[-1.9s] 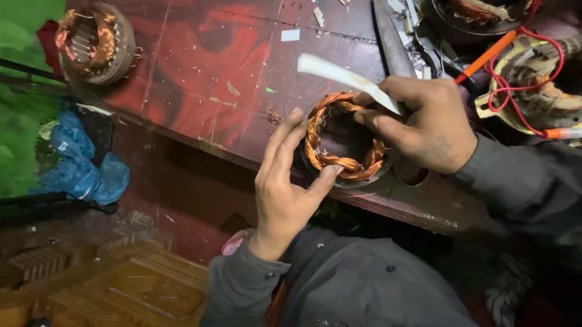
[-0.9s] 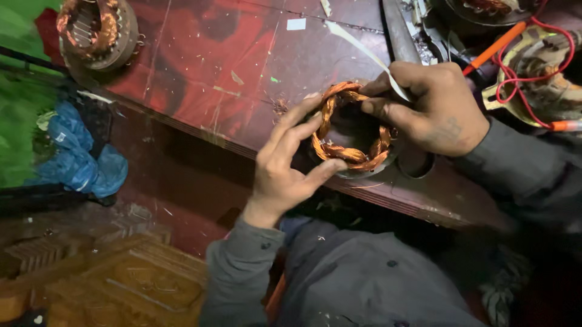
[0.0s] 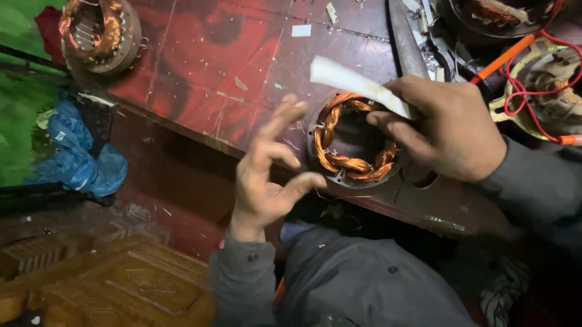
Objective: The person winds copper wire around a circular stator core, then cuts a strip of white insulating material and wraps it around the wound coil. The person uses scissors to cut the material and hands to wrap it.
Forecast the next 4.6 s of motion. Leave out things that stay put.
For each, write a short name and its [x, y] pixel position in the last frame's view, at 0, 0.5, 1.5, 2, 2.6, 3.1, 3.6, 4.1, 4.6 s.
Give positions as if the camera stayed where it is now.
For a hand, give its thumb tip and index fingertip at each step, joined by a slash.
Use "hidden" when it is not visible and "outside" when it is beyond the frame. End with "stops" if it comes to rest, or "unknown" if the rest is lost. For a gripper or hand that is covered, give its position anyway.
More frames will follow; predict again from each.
white insulating strip: [362, 85] [347, 184] [445, 194] [485, 182] [395, 175] [522, 135] [406, 160] [418, 144] [461, 103]
left hand: [326, 180]/[293, 157] [301, 159]/[294, 152] [326, 150]/[322, 137] [332, 156]/[331, 144] [332, 160]/[327, 152] [332, 159]/[330, 152] [378, 192]/[381, 166] [386, 194]/[385, 172] [384, 194]/[384, 174]
right hand: [378, 124]/[384, 95] [354, 221]/[357, 166] [368, 211]/[353, 188] [389, 207]/[367, 171] [435, 186]/[407, 163] [420, 183]/[400, 169] [435, 180]/[412, 156] [435, 156]/[436, 140] [444, 176]/[420, 147]

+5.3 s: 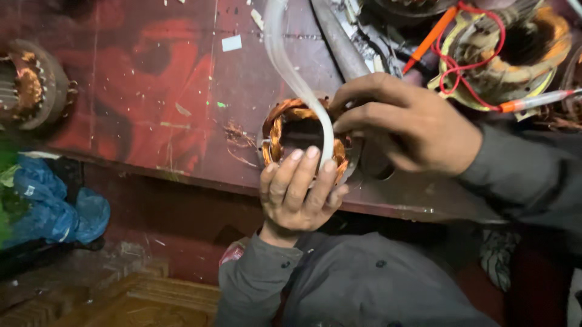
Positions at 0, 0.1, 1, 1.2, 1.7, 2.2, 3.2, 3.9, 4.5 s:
white insulating strip: [289, 73] [310, 56] [385, 60] [368, 63] [396, 51] [457, 162] [461, 169] [457, 210] [455, 137]
left hand: [343, 183]/[332, 159] [343, 183]/[336, 160] [341, 182]/[336, 160] [342, 182]/[335, 162] [343, 183]/[337, 163] [337, 180]/[340, 177] [337, 180]/[335, 164] [342, 185]/[326, 158] [344, 183]/[337, 165]
right hand: [376, 132]/[341, 125] [367, 141]/[345, 125] [385, 139]/[343, 123] [370, 154]/[345, 129] [384, 149]/[341, 153] [359, 155]/[354, 126] [385, 107]/[375, 107] [376, 199]/[352, 176] [371, 141]/[361, 108]

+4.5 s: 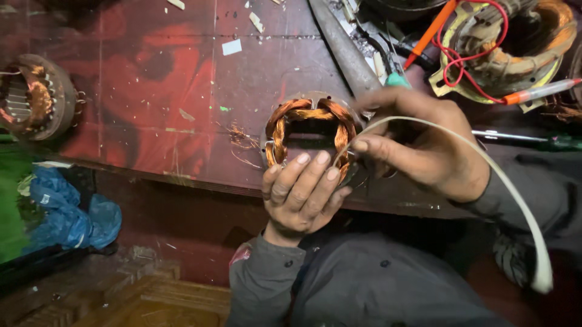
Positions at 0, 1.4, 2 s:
white insulating strip: [455, 135] [361, 62] [333, 91]
right hand: [368, 142]/[358, 109] [349, 133]/[359, 97] [363, 135]/[348, 108]

